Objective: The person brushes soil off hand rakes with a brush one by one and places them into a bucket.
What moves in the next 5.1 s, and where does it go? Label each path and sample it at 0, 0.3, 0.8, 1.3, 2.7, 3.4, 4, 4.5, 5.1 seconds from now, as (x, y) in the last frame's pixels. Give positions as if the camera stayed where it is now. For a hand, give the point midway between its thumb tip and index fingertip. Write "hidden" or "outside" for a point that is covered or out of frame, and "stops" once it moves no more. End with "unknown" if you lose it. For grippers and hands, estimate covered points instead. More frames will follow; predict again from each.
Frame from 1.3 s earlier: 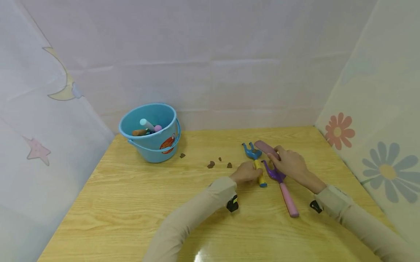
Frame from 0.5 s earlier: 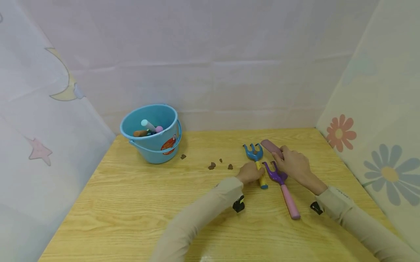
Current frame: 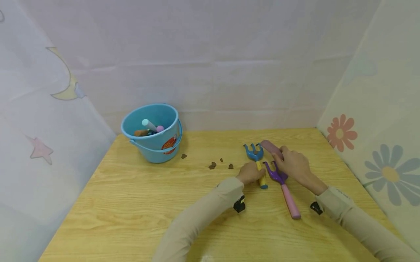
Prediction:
blue hand rake with yellow handle: (259, 164) (258, 165) (259, 165) (255, 164) (248, 163) (239, 162) (231, 164) (226, 166) (224, 166)
mauve cleaning brush: (276, 151) (274, 153) (275, 153) (274, 153) (269, 153) (265, 152) (262, 154) (256, 155) (254, 156)
left hand: (266, 174) (265, 174) (267, 174) (262, 171) (255, 169) (247, 167) (240, 169) (235, 170) (232, 172)
right hand: (283, 154) (282, 155) (283, 155) (281, 156) (275, 156) (272, 154) (269, 156) (264, 158) (261, 158)

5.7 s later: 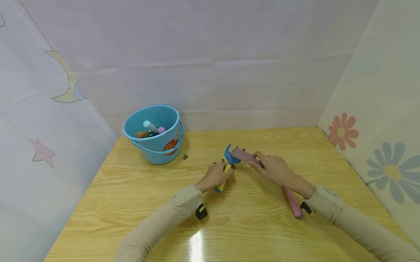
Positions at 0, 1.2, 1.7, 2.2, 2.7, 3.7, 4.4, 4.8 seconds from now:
blue hand rake with yellow handle: (228, 168) (228, 167) (227, 167) (227, 167) (224, 167) (212, 161) (202, 155) (197, 149)
left hand: (235, 174) (236, 174) (235, 174) (235, 174) (231, 172) (217, 164) (207, 161) (203, 156)
right hand: (256, 161) (257, 161) (259, 160) stops

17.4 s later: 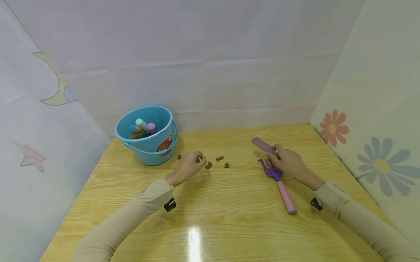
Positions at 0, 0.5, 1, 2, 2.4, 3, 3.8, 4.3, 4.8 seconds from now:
left hand: (209, 161) (215, 165) (223, 167) (246, 179) (259, 183) (274, 187) (286, 193) stops

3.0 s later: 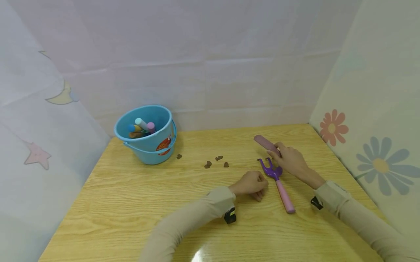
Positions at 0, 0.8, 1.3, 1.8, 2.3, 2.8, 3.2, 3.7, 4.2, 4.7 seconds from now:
purple hand rake with pink handle: (279, 184) (279, 184) (279, 184) (278, 184) (277, 184) (270, 182) (267, 181) (266, 180) (262, 178) (257, 177)
left hand: (272, 186) (284, 192) (285, 193) (284, 193) (285, 192) (279, 188) (276, 187) (272, 186) (269, 184) (265, 181)

